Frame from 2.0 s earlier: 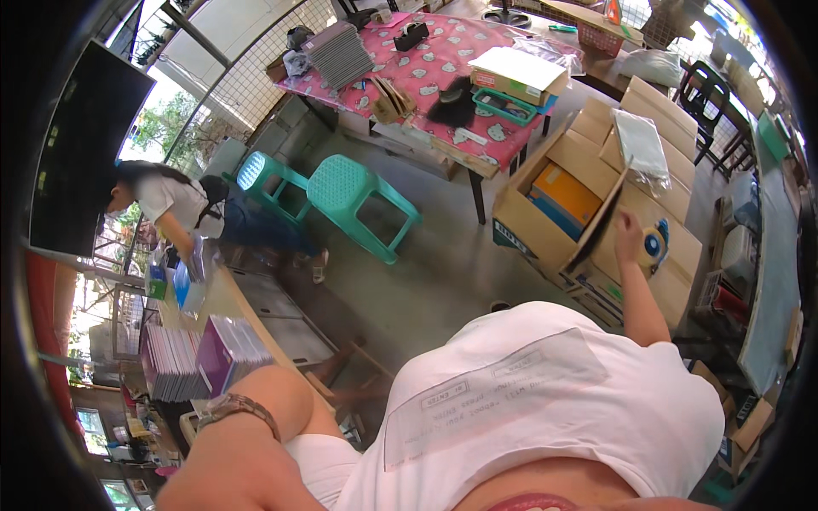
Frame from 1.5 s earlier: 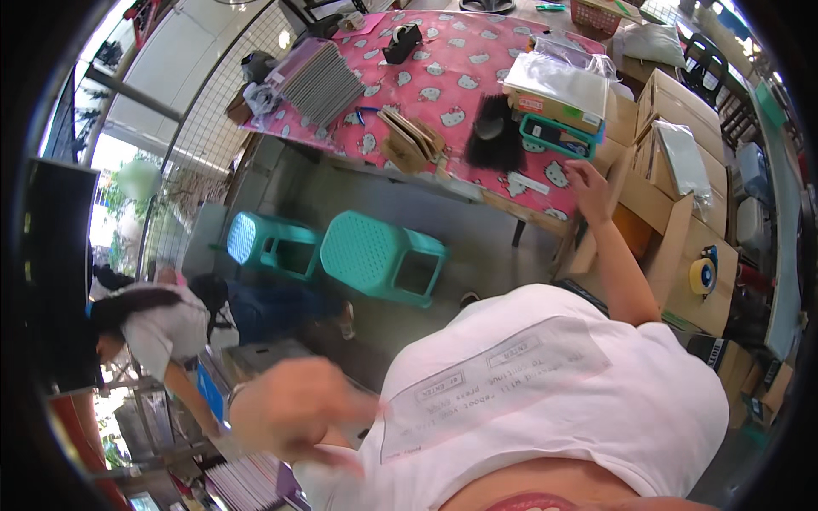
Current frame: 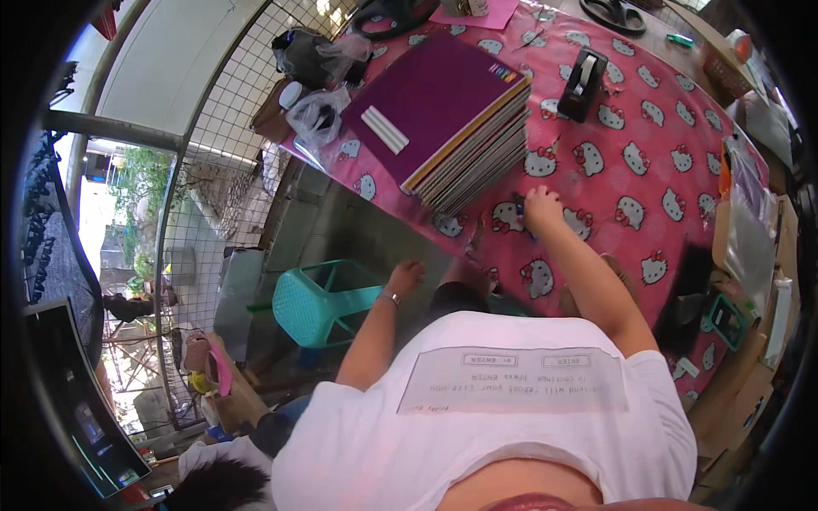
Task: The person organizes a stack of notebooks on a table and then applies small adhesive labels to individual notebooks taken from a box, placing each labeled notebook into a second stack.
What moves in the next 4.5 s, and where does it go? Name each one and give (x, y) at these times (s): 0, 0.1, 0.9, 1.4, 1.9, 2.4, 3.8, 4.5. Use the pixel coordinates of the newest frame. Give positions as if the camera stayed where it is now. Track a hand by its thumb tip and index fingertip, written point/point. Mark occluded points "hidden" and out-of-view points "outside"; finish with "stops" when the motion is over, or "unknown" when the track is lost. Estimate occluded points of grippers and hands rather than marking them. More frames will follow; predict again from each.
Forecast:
blue-handled pliers: (520, 207) (524, 212) (525, 167) (470, 144) (454, 144) (460, 157) (453, 156) (449, 161)
left hand: (424, 270)/(427, 270) (426, 270)/(428, 271) (402, 287)/(408, 282) (410, 185)/(408, 174) (410, 183)/(411, 174) (417, 192)/(416, 187) (424, 195)/(421, 191) (417, 195)/(417, 190)
right hand: (520, 220)/(531, 204) (531, 213)/(539, 203) (496, 219)/(508, 206) (473, 190)/(466, 162) (462, 192)/(463, 173) (469, 187)/(465, 173) (465, 189)/(466, 181) (459, 197)/(461, 182)

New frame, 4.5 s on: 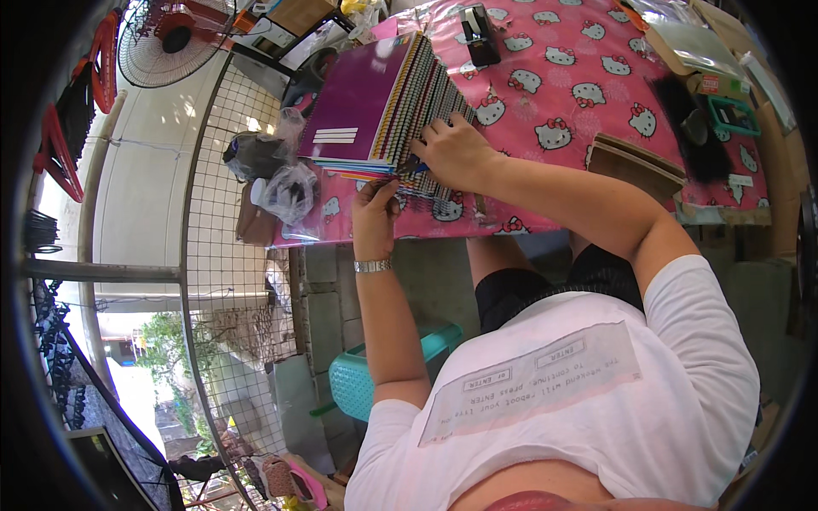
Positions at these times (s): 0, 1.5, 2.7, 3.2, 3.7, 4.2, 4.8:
blue-handled pliers: (415, 162) (420, 173) (428, 169) (435, 166) (437, 176) (436, 179) (432, 185)
left hand: (394, 182)/(393, 180) (400, 190)/(399, 186) (414, 188)/(410, 186) (416, 188)/(412, 187) (406, 194)/(403, 194) (410, 198)/(405, 195) (418, 199)/(411, 196)
right hand: (431, 159)/(425, 145) (437, 170)/(432, 161) (444, 161)/(439, 152) (449, 154)/(439, 144) (452, 167)/(440, 153) (449, 169)/(443, 161) (445, 177)/(438, 168)

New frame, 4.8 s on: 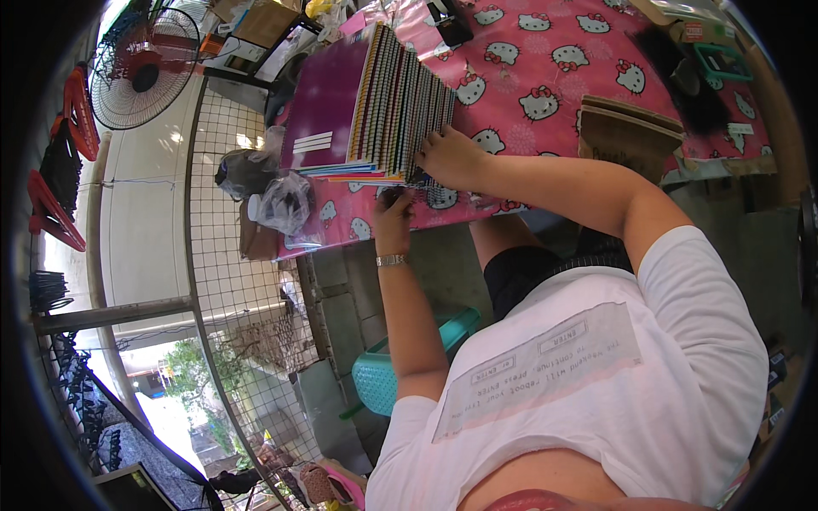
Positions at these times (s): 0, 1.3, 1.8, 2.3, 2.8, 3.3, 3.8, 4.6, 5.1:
blue-handled pliers: (421, 175) (432, 172) (434, 175) (429, 176) (435, 175) (433, 181) (437, 182) (445, 178) (447, 179)
left hand: (409, 192)/(402, 190) (407, 199)/(399, 196) (415, 194)/(407, 193) (421, 192)/(412, 189) (421, 193)/(413, 191) (424, 193)/(414, 191) (429, 193)/(421, 192) stops
right hand: (433, 165)/(425, 157) (446, 165)/(444, 158) (448, 171)/(446, 166) (444, 170)/(436, 158) (449, 170)/(448, 165) (449, 175)/(451, 173) (451, 176)/(451, 172) (460, 170)/(460, 168) (463, 176)/(462, 172)

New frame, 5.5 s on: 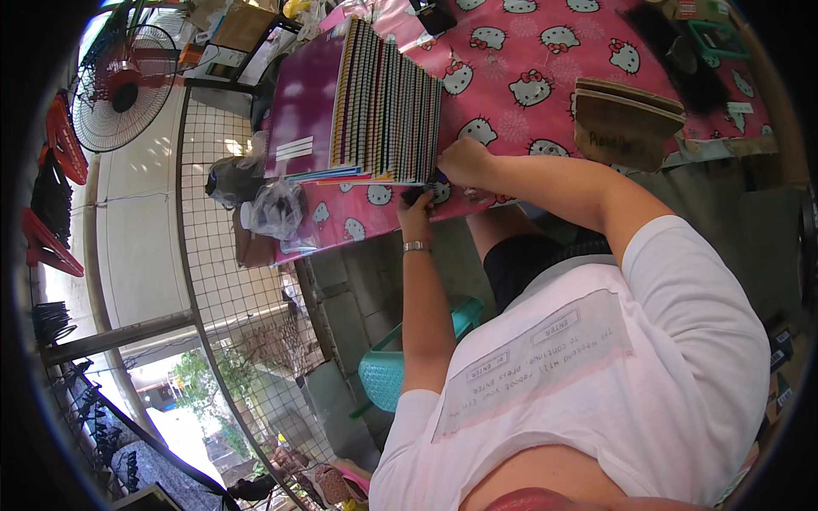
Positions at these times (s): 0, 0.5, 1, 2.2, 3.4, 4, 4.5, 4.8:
blue-handled pliers: (438, 176) (441, 172) (444, 172) (449, 171) (382, 161) (399, 175) (398, 156) (409, 177)
left hand: (429, 191)/(421, 190) (432, 188)/(424, 189) (431, 190)/(423, 190) (435, 189)/(422, 193) (354, 120)/(333, 109) (356, 124)/(334, 110) (362, 134)/(330, 106) (363, 139)/(328, 106)
right hand: (452, 172)/(454, 168) (451, 164)/(446, 156) (454, 162)/(454, 158) (462, 168)/(461, 158) (386, 175)/(369, 140) (384, 179)/(380, 168) (393, 171)/(386, 152) (393, 172)/(390, 166)

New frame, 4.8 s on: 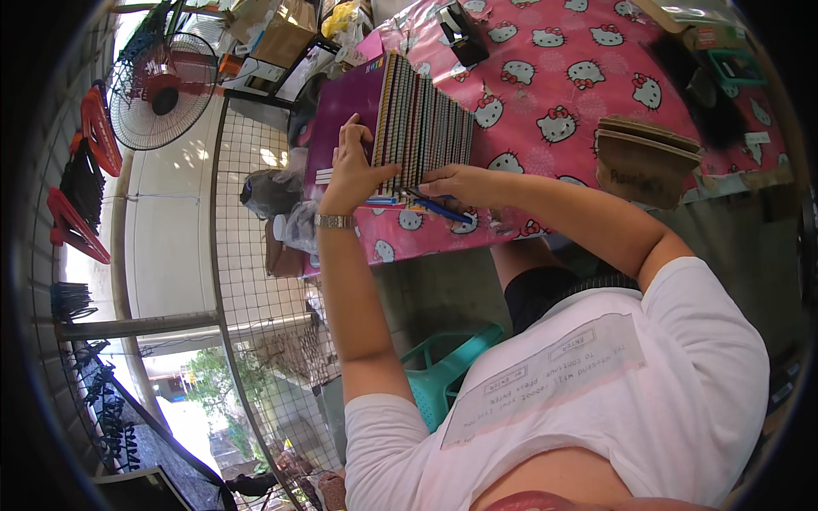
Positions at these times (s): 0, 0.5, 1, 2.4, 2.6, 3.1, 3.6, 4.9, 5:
blue-handled pliers: (438, 208) (431, 198) (437, 204) (448, 208) (446, 193) (453, 188) (455, 198) stops
left hand: (397, 169)/(366, 136) (402, 173)/(366, 128) (402, 174)/(367, 118) stops
right hand: (424, 203)/(422, 197) (428, 208)/(426, 197) (430, 213)/(428, 203) (439, 215)/(440, 207) (445, 199)/(441, 180) (449, 193)/(446, 180) (455, 212)/(450, 193) (455, 215)/(454, 202) (456, 210)/(453, 194)

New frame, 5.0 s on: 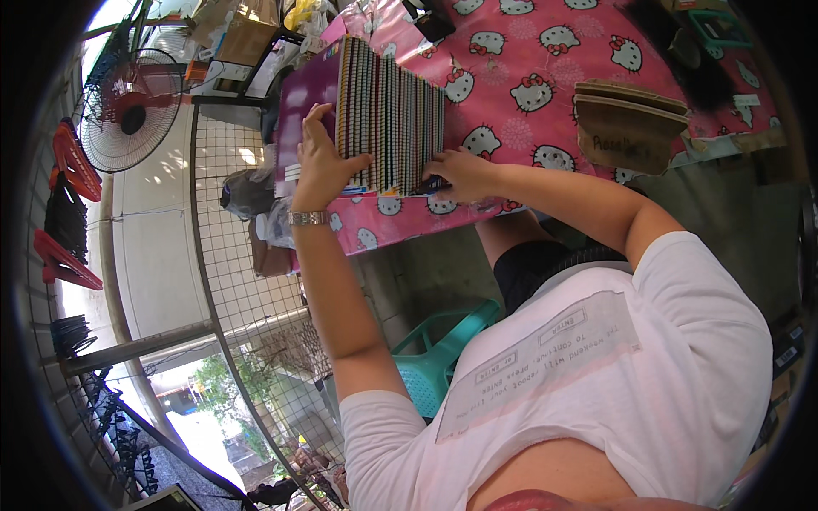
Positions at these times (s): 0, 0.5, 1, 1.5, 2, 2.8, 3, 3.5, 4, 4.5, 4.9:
blue-handled pliers: (435, 184) (438, 183) (443, 182) (459, 194) (447, 184) (451, 189) (449, 184) (451, 185) (466, 194) (449, 187) (451, 186)
right hand: (432, 193)/(428, 176) (435, 194)/(433, 182) (440, 193)/(437, 183) (442, 198)/(443, 193) (453, 199)/(441, 179) (449, 201)/(443, 190) (447, 189)/(442, 174) (454, 199)/(447, 180) stops

